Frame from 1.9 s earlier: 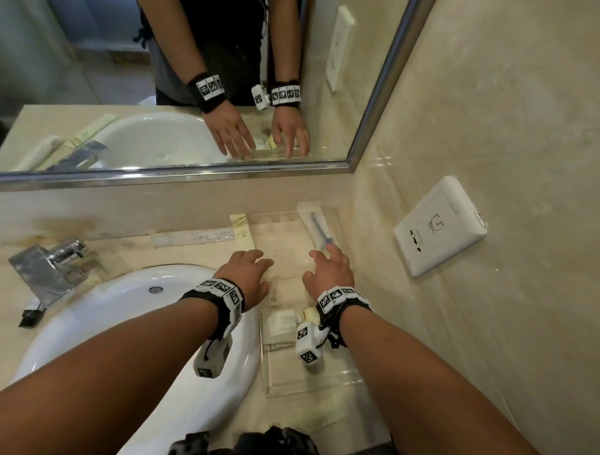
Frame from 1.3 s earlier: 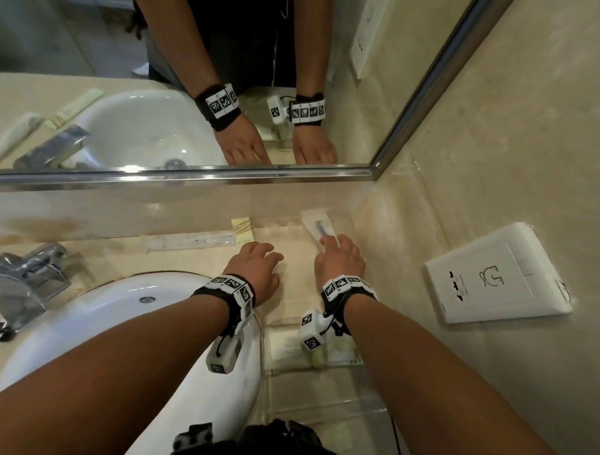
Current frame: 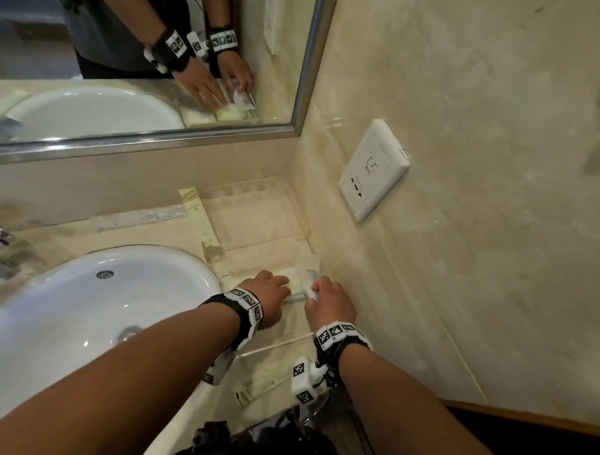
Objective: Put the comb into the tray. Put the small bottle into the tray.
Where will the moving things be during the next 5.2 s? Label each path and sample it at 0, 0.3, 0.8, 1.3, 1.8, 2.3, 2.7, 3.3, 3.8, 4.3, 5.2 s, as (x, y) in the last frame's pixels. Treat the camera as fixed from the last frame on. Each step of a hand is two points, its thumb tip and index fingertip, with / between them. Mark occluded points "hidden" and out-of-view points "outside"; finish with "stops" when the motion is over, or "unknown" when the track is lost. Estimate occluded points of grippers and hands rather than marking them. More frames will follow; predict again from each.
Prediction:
left hand: (279, 306)/(287, 291) (278, 319)/(291, 302) (280, 319)/(289, 299) (277, 317)/(287, 296) (272, 317)/(287, 293) (273, 315)/(290, 294) (271, 318)/(289, 292) (249, 302)/(259, 282) (174, 322)/(183, 296) (42, 389)/(47, 357) outside
right hand: (312, 299)/(314, 288) (316, 303)/(314, 286) (299, 303)/(306, 280) (299, 304)/(312, 276) (294, 304)/(309, 272) (297, 307)/(308, 273) (297, 311)/(310, 275) (297, 313)/(293, 282) (259, 319)/(247, 298) (154, 346)/(136, 331) (56, 375)/(41, 365)

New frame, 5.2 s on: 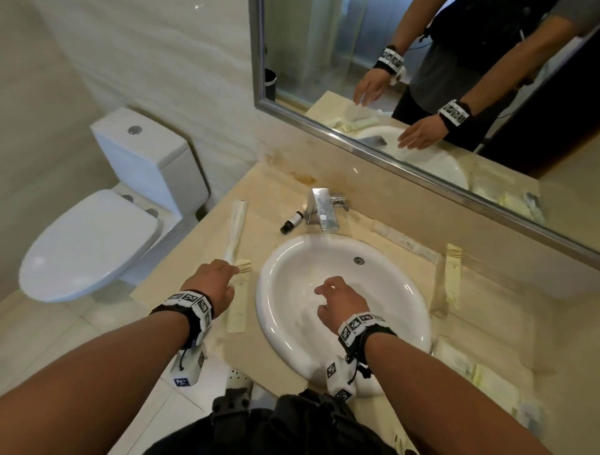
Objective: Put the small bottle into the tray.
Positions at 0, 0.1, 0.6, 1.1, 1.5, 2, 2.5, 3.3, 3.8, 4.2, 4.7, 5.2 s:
small dark bottle with white label: (292, 222) (292, 222) (292, 222) (288, 232) (286, 240) (282, 252) (317, 271) (348, 308) (321, 295) (318, 294) (300, 289) (291, 286)
long pale yellow packet: (239, 296) (239, 296) (239, 296) (239, 296) (238, 291) (238, 301) (241, 304) (249, 313) (249, 312) (249, 313) (247, 306) (245, 316)
left hand: (231, 286)/(237, 268) (221, 283)/(227, 264) (221, 256)/(224, 240) (237, 248)/(242, 237) (241, 272)/(240, 256) (242, 285)/(244, 262) (234, 293)/(246, 266) (242, 302)/(253, 273) (243, 298)/(249, 269) (249, 294)/(248, 269) (240, 287)/(254, 277) (244, 290)/(254, 285)
right hand: (324, 304)/(315, 290) (313, 298)/(306, 283) (287, 261)/(282, 247) (282, 230)/(285, 218) (276, 232)/(284, 234) (284, 250)/(279, 251) (320, 269)/(319, 257) (345, 303)/(349, 297) (321, 292)/(325, 285) (318, 290)/(323, 283) (297, 284)/(304, 277) (286, 283)/(295, 273)

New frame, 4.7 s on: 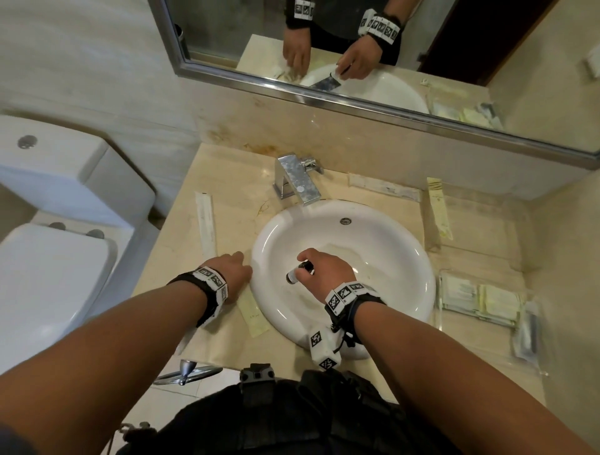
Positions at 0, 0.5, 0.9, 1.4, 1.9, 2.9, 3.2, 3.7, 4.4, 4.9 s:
small dark bottle with white label: (299, 272) (290, 273) (333, 267) (492, 306) (519, 333) (469, 316) stops
long pale yellow packet: (249, 309) (250, 319) (320, 285) (480, 310) (512, 332) (530, 336) (536, 337) stops
left hand: (234, 291)/(245, 274) (239, 292)/(248, 283) (293, 282)/(289, 274) (434, 292)/(430, 289) (471, 315)/(469, 315) (456, 334)/(452, 317) (460, 329)/(458, 313) (454, 325)/(459, 303) (456, 315)/(463, 298) (454, 327)/(464, 306)
right hand: (296, 270)/(299, 259) (284, 272)/(289, 257) (337, 262)/(338, 252) (498, 300)/(497, 295) (538, 330)/(536, 324) (476, 318)/(472, 307) (484, 326)/(478, 307) (482, 327)/(479, 309) (475, 327)/(476, 307) (488, 349)/(480, 347)

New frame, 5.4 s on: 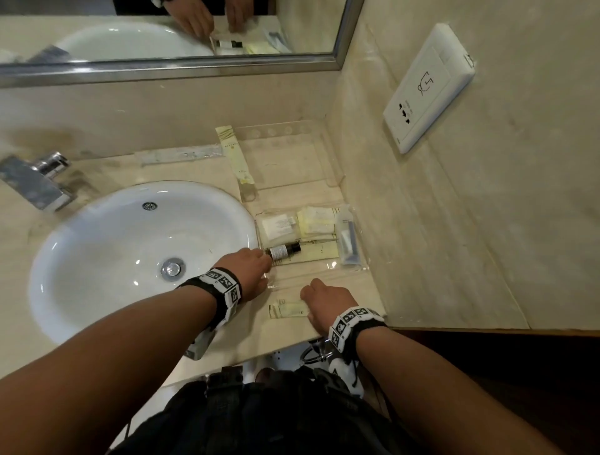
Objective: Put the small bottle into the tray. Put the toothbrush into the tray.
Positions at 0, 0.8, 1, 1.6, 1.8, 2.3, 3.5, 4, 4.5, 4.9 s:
long pale yellow packet: (298, 309) (295, 271) (290, 272) (286, 272) (286, 272) (286, 272) hidden hidden hidden hidden
long pale yellow packet: (236, 161) (236, 161) (236, 161) (236, 161) (236, 161) (228, 146) (294, 271) (289, 271) hidden hidden
toothbrush in white wrapper: (180, 154) (180, 154) (180, 154) (180, 154) (180, 154) (180, 154) (180, 154) (180, 154) (180, 154) (163, 154)
left hand: (267, 278)/(266, 269) (255, 267)/(264, 254) (261, 279)/(273, 261) (249, 240)/(254, 219) (234, 215)/(237, 191) (203, 182)/(205, 160) (261, 216)/(269, 201) (251, 216)/(257, 201) (212, 200)/(217, 187) (150, 179)/(146, 156)
right hand: (314, 311)/(307, 293) (310, 260)/(304, 262) (309, 262)/(305, 266) (286, 233)/(278, 231) (255, 203)/(252, 192) (225, 168)/(238, 147) (318, 252)/(312, 255) (310, 259)/(308, 260) (241, 208)/(236, 208) (190, 166)/(184, 150)

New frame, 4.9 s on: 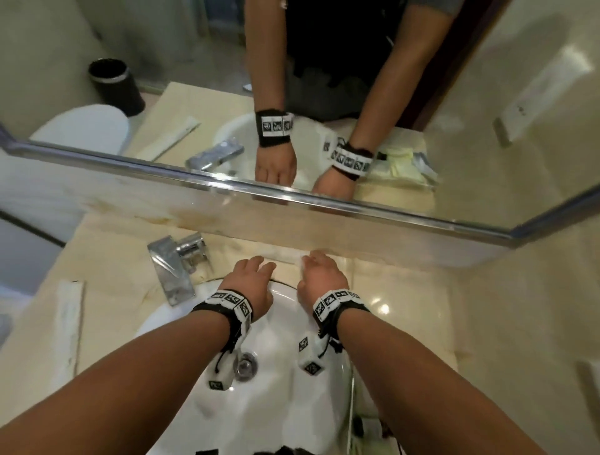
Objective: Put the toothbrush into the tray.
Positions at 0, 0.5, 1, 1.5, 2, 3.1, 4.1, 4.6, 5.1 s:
toothbrush in white wrapper: (284, 254) (284, 278) (252, 325) (136, 370) (100, 330) (121, 268) (225, 369) (323, 422) (406, 431)
toothbrush in white wrapper: (67, 333) (67, 333) (67, 333) (67, 333) (66, 316) (98, 298) (217, 386) (317, 440) (398, 454)
left hand: (268, 289)/(272, 260) (263, 298)/(266, 271) (231, 335)/(238, 315) (93, 395)/(99, 367) (65, 361)/(58, 344) (90, 326)/(81, 328) (188, 403)/(181, 388) outside/(286, 437) outside/(360, 450)
right hand: (306, 281)/(305, 258) (309, 285)/(304, 273) (270, 326)/(263, 319) (154, 369)/(159, 360) (118, 338)/(126, 340) (105, 306)/(124, 295) (243, 402)/(239, 397) outside/(344, 426) outside/(443, 431)

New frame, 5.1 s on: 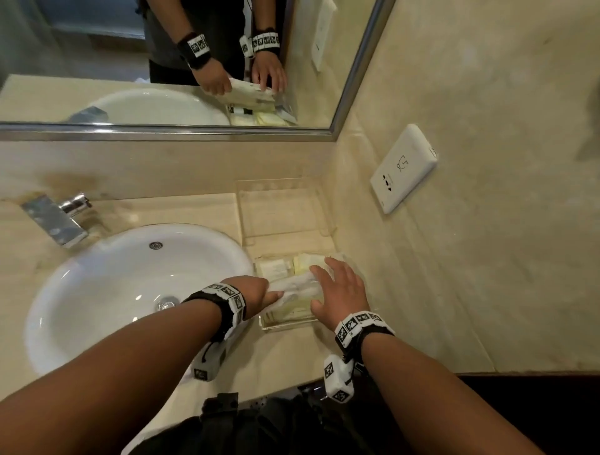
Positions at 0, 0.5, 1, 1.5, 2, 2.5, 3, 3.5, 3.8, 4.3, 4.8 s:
toothbrush in white wrapper: (295, 283) (302, 293) (305, 295) (308, 294) (310, 292) (313, 291) (305, 297) stops
toothbrush in white wrapper: (290, 296) (298, 304) (299, 306) (306, 306) (308, 305) (312, 304) (308, 307) stops
left hand: (283, 292)/(259, 299) (296, 296)/(278, 292) (285, 292)/(281, 282) (273, 316)/(277, 305) (279, 318)/(280, 304) (287, 314)/(285, 298) (306, 291)/(300, 265) (310, 300)/(295, 277) (310, 296)/(294, 274) (313, 312)/(301, 277) (305, 296)/(300, 275)
right hand: (315, 302)/(314, 267) (331, 298)/(321, 285) (325, 296)/(323, 281) (325, 300)/(320, 286) (330, 302)/(327, 291) (337, 304)/(328, 289) (308, 279)/(308, 258) (305, 284)/(303, 268) (305, 285)/(303, 270) (306, 284)/(304, 265) (305, 282)/(305, 264)

